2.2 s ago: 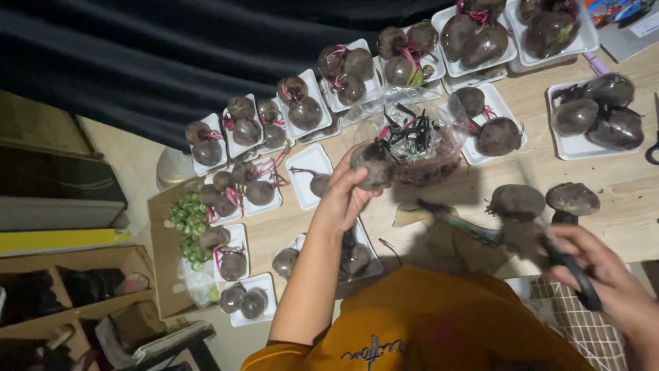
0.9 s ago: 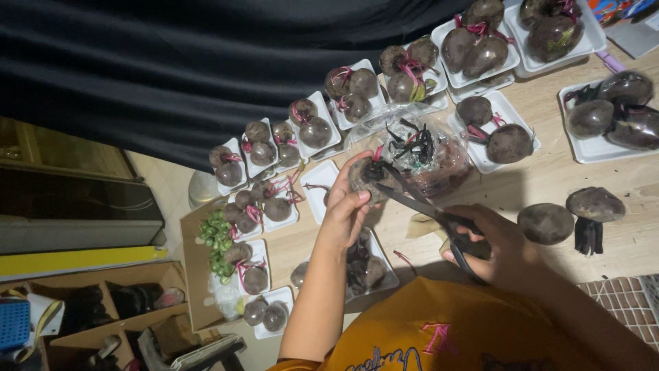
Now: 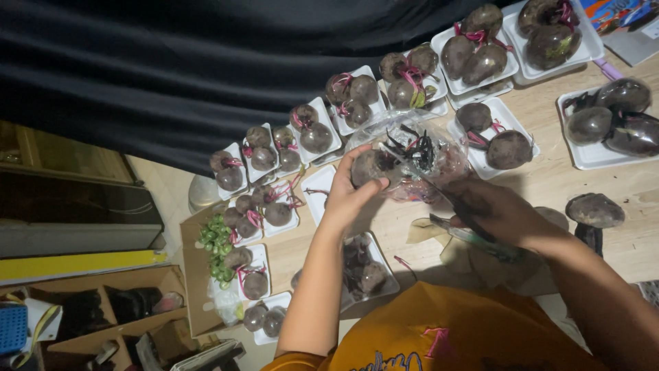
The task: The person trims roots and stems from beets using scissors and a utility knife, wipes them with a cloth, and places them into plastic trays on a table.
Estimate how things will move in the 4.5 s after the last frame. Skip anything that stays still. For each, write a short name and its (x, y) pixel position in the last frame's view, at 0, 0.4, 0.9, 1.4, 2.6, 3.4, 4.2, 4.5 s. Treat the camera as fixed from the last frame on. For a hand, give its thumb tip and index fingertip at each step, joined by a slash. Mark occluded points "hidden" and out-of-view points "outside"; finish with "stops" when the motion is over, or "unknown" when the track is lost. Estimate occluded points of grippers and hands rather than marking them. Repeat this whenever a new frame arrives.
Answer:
large black-handled scissors: (455, 203) (468, 205) (542, 205) (646, 264) (623, 249) stops
green utility knife: (468, 236) (468, 236) (468, 236) (468, 236) (463, 217) (400, 195) (448, 182) (450, 180)
round beet with a short pink stem: (372, 171) (362, 171) (354, 179) (357, 176) (363, 184) (363, 189) (342, 194) (320, 213)
left hand: (384, 181)/(372, 149) (370, 186)/(355, 151) (345, 180)/(357, 172) (342, 177)/(354, 169) (354, 189)/(354, 171) (372, 202)/(340, 164) (321, 205)/(350, 181) (298, 215)/(333, 203)
right hand: (457, 216)/(444, 193) (462, 208)/(469, 220) (543, 233)/(544, 195) (640, 295)/outside (466, 237)/(474, 216) (406, 204)/(399, 187) (444, 178)/(451, 185) (455, 178)/(453, 176)

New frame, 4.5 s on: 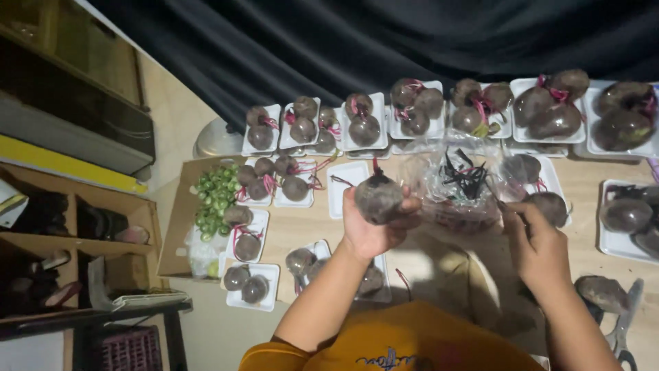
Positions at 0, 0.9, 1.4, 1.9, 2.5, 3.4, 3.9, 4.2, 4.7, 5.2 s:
green utility knife: (512, 214) hidden hidden (477, 266) (608, 294) (397, 279) (455, 298) (479, 251) (535, 283) (556, 289)
round beet with a short pink stem: (378, 199) (329, 198) (334, 185) (346, 178) (337, 185) stops
beet with thick dark stems: (602, 294) (602, 294) (602, 294) (602, 294) (602, 294) (598, 259) (450, 264) (435, 231) (415, 220) (435, 237)
left hand: (357, 193)/(399, 194) (342, 194)/(329, 188) (345, 186)/(331, 175) (348, 173)/(338, 163) (317, 188)/(298, 158) (448, 268)/(462, 286) (426, 252)/(443, 279) (429, 238)/(430, 215) (401, 211)/(429, 215) (419, 234)/(429, 232)

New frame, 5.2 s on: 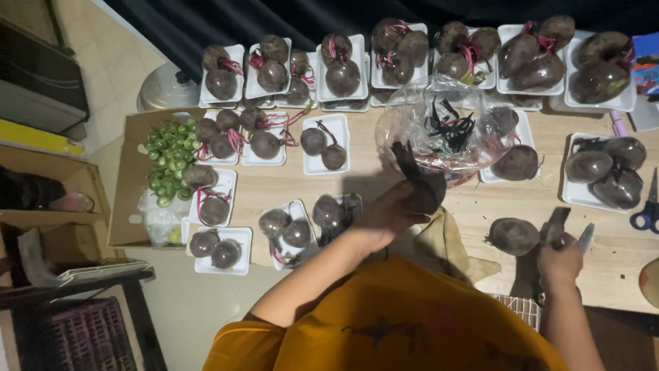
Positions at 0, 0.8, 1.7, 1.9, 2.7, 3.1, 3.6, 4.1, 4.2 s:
large black-handled scissors: (582, 244) (561, 269) (567, 268) stops
green utility knife: (551, 237) (495, 272) stops
beige cloth: (450, 247) (450, 247) (428, 227) (459, 238) (477, 164) (498, 167) (487, 180) (478, 204) (452, 193)
round beet with a short pink stem: (313, 141) (313, 141) (311, 140) (293, 141) (468, 183) (479, 185) (450, 202) (442, 199) (435, 192)
beet with thick dark stems: (426, 192) (458, 224) (472, 240) stops
left hand: (410, 189)/(420, 188) (479, 245)/(461, 208) (324, 140)/(305, 139) (294, 139)/(287, 140) (476, 188)/(457, 170) (435, 169)/(448, 156) (465, 213)/(452, 195) (456, 228)/(430, 181) (447, 217)/(429, 177)
right hand: (545, 240)/(550, 236) (562, 289)/(579, 275) (447, 240)/(443, 227) (495, 239)/(498, 234) (493, 157)/(473, 136) (519, 159)/(518, 144) (510, 158)/(509, 141) (483, 172)/(478, 161) (431, 205)/(442, 165)

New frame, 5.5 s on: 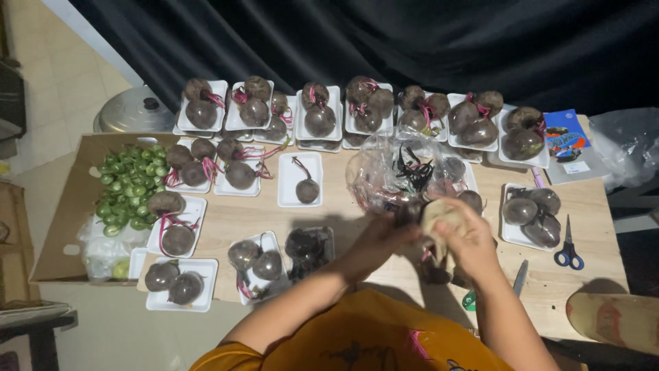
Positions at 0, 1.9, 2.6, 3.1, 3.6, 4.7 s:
beige cloth: (441, 227) hidden hidden (474, 261) (423, 208) (439, 215)
round beet with a short pink stem: (412, 216) (292, 176) (289, 170) stops
beet with long thin stems: (307, 191) (307, 191) (309, 189) (317, 184) (393, 205) (410, 209)
left hand: (423, 231)/(427, 232) (306, 183)/(283, 186) (307, 172)/(293, 175) (324, 187)/(308, 176) (417, 234)/(392, 193) (419, 241)/(393, 191)

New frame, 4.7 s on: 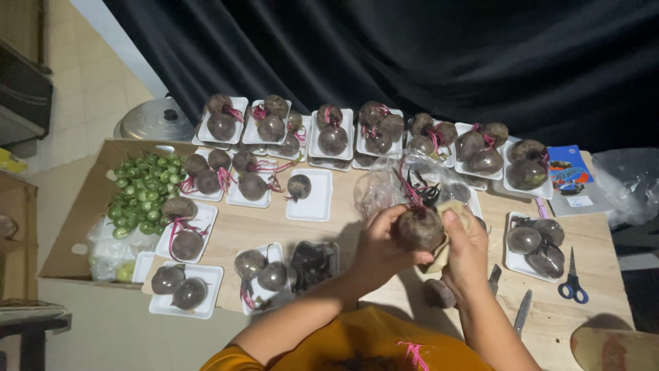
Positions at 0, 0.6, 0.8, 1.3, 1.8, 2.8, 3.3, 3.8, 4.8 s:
green utility knife: (493, 281) (493, 281) (493, 281) (493, 281) (493, 281) (493, 281) (493, 281) (493, 281) (529, 281)
beige cloth: (448, 235) (449, 231) (431, 239) (447, 246) (429, 256) (563, 307) (404, 267) (398, 270) (398, 270)
beet with long thin stems: (419, 230) (412, 227) (409, 224) (419, 233) (416, 240) (324, 203) stops
beet with thick dark stems: (439, 294) (439, 294) (439, 294) (439, 294) (439, 294) (439, 294) (439, 294) (444, 295) (424, 211)
left hand: (427, 260)/(404, 211) (410, 240)/(399, 207) (413, 242)/(399, 204) (416, 246)/(411, 208) (417, 255)/(412, 218) (336, 199)/(310, 193) (356, 216)/(352, 220) (468, 296)/(453, 276) (436, 209)/(442, 205)
right hand: (450, 212)/(443, 213) (445, 220)/(443, 207) (431, 228)/(431, 203) (451, 216)/(453, 211) (447, 221)/(446, 217) (572, 310)/(584, 299) (427, 284)/(435, 265) (509, 338)/(515, 331) (542, 274)/(535, 268)

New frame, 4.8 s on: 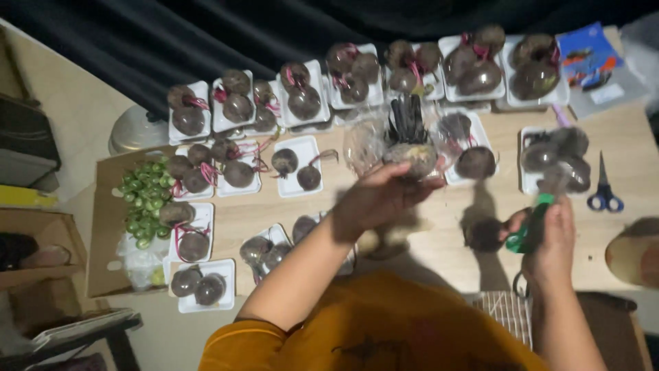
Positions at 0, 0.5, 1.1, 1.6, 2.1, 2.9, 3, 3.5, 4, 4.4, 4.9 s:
green utility knife: (535, 214) (449, 153) (442, 166) (435, 165) (429, 167) (444, 163) (450, 160) (446, 162) (431, 166) stops
beet with thick dark stems: (410, 162) (381, 141) (375, 153) (368, 154) (368, 157) (363, 155) (360, 154) (368, 158) (369, 161) (362, 161) (363, 162)
left hand: (406, 167)/(414, 160) (379, 137)/(377, 131) (406, 153)/(376, 132) (389, 155)/(377, 138) (389, 154)/(378, 143) (393, 154)/(366, 142) (386, 147)/(364, 140) (365, 134)/(390, 147) (368, 139)/(373, 153) (380, 147)/(378, 154) (387, 149)/(383, 156)
right hand: (546, 207)/(540, 199) (461, 162)/(444, 149) (439, 169)/(432, 163) (434, 165)/(424, 163) (428, 165)/(419, 166) (435, 163)/(438, 156) (441, 161)/(444, 155) (444, 162)/(437, 160) (433, 168)/(421, 165) (430, 170)/(421, 166) (427, 167)/(417, 168)

